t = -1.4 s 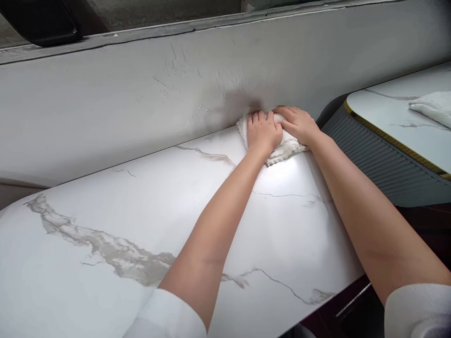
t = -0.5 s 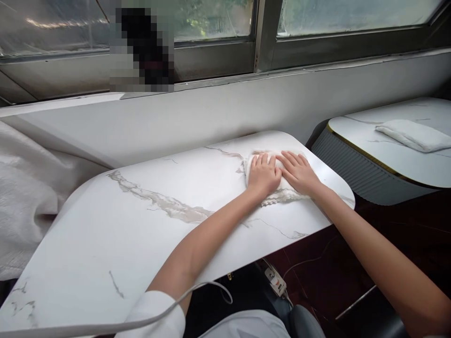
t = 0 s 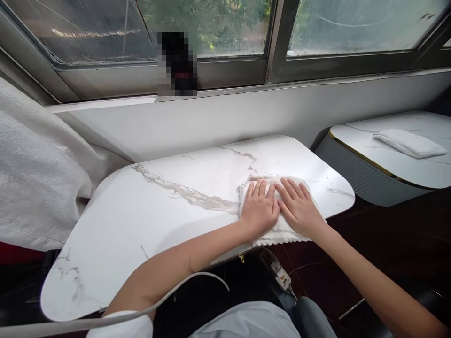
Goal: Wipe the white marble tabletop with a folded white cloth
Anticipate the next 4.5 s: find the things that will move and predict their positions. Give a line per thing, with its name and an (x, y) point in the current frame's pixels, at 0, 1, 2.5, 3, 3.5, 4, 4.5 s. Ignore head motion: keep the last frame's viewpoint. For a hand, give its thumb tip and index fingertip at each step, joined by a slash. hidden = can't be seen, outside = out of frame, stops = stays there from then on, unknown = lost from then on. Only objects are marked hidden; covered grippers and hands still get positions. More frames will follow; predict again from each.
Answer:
folded white cloth: (278, 210) (245, 157) (240, 215) (222, 226) (206, 184) (197, 162) (196, 163)
left hand: (276, 200)/(273, 185) (242, 148)/(244, 144) (234, 201)/(233, 191) (216, 212)/(218, 201) (200, 174)/(203, 169) (190, 154)/(193, 151) (189, 155)/(192, 153)
right hand: (278, 200)/(274, 185) (246, 149)/(244, 144) (238, 204)/(231, 189) (221, 216)/(216, 197) (204, 176)/(203, 165) (195, 155)/(193, 149) (194, 156)/(192, 150)

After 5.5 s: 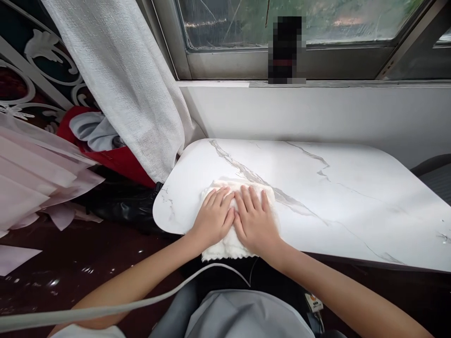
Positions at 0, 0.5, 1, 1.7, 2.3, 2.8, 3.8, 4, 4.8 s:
folded white cloth: (236, 221) (224, 196) (226, 157) (220, 148) (206, 160) (192, 197) (231, 157) (239, 151) (243, 163)
left hand: (231, 208)/(235, 195) (220, 185)/(225, 176) (223, 149)/(227, 145) (216, 139)/(220, 136) (201, 153)/(206, 147) (186, 187)/(192, 177) (227, 150)/(229, 146) (235, 143)/(238, 139) (239, 154)/(242, 149)
right hand: (235, 213)/(235, 192) (223, 189)/(224, 174) (226, 151)/(227, 144) (219, 140)/(219, 136) (204, 154)/(205, 146) (187, 191)/(191, 175) (230, 152)/(228, 144) (239, 145)/(237, 138) (244, 158)/(243, 148)

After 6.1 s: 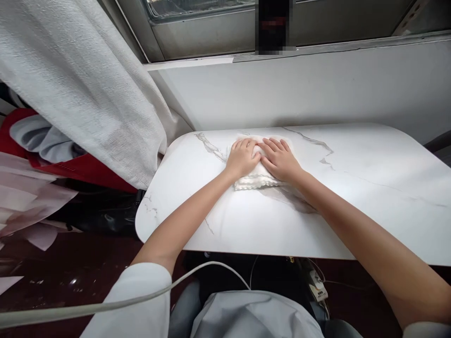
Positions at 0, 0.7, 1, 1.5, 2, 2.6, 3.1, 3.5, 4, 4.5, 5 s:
folded white cloth: (261, 164) (268, 139) (270, 142) (287, 177) (316, 214) (311, 166) (307, 140) (312, 144) (346, 192) (381, 222) (361, 169)
left hand: (256, 152)/(258, 146) (265, 129)/(266, 126) (268, 133)/(270, 128) (284, 163)/(284, 154) (314, 198)/(311, 182) (311, 151)/(309, 144) (306, 128)/(305, 127) (311, 133)/(309, 129) (347, 180)/(339, 164) (390, 210)/(377, 187) (363, 154)/(358, 146)
right hand: (261, 156)/(257, 144) (270, 131)/(265, 124) (274, 136)/(270, 127) (291, 169)/(284, 155) (320, 207)/(310, 181) (315, 155)/(307, 144) (311, 131)/(304, 124) (316, 136)/(310, 128) (354, 185)/(341, 166) (392, 212)/(376, 187) (365, 156)/(355, 145)

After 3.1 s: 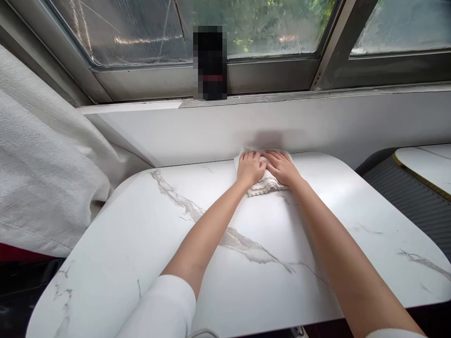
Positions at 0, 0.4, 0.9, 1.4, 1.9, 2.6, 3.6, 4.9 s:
folded white cloth: (265, 172) (269, 176) (301, 229) (335, 263) (313, 199) (300, 170) (371, 247) (329, 175)
left hand: (262, 161)/(261, 159) (265, 166)/(265, 161) (299, 216)/(292, 198) (339, 249)/(325, 222) (310, 186)/(306, 177) (300, 157)/(298, 154) (374, 232)/(359, 209) (325, 164)/(324, 158)
right hand: (266, 163)/(261, 156) (271, 169)/(265, 160) (304, 222)/(293, 200) (341, 252)/(324, 222) (313, 188)/(305, 176) (303, 158)/(297, 151) (379, 237)/(360, 210) (327, 161)/(318, 155)

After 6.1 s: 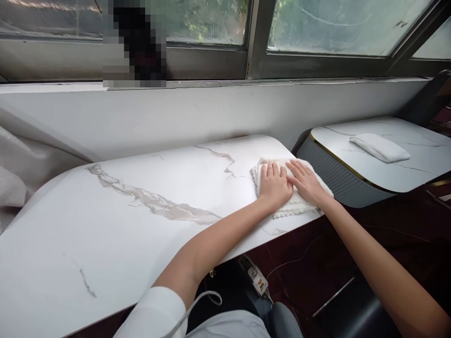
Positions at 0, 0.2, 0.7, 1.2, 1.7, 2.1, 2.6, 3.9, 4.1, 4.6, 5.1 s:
folded white cloth: (290, 188) (292, 200) (270, 196) (246, 162) (238, 151) (235, 155) (238, 181) (200, 178) (196, 165) (178, 164) (173, 182)
left hand: (289, 177)/(282, 166) (289, 191)/(282, 177) (266, 186)/(263, 174) (239, 152)/(238, 147) (233, 141)/(233, 138) (231, 146)/(231, 141) (232, 172)/(232, 162) (190, 167)/(196, 160) (188, 156)/(193, 151) (167, 155)/(173, 150) (160, 174)/(165, 165)
right hand: (288, 174)/(285, 163) (288, 187)/(286, 173) (265, 181)/(266, 170) (243, 149)/(241, 143) (235, 140)/(234, 134) (234, 146)/(233, 139) (237, 171)/(236, 160) (196, 165)/(196, 159) (193, 155)/(193, 149) (174, 154)/(174, 147) (167, 173)/(167, 163)

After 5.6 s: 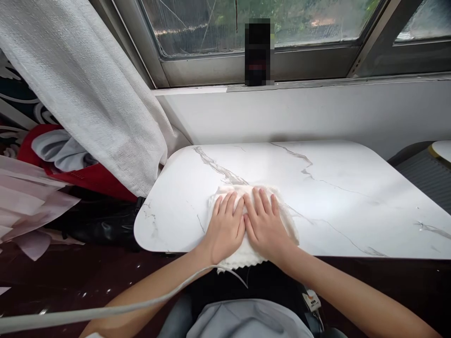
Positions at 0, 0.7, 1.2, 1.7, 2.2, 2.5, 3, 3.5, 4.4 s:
folded white cloth: (248, 227) (224, 196) (224, 162) (219, 154) (194, 165) (187, 176) (180, 223) (180, 201) (200, 156)
left hand: (241, 216)/(245, 199) (216, 186)/(219, 175) (219, 155)/(224, 149) (215, 146)/(217, 141) (189, 157)/(194, 151) (182, 169)/(186, 161) (172, 213)/(178, 196) (177, 190)/(184, 179) (197, 148)/(200, 143)
right hand: (245, 217)/(243, 196) (222, 185)/(219, 173) (229, 154)/(222, 150) (223, 147)/(222, 143) (198, 158)/(202, 149) (191, 170)/(194, 159) (182, 216)/(187, 194) (183, 198)/(188, 180) (203, 151)/(204, 144)

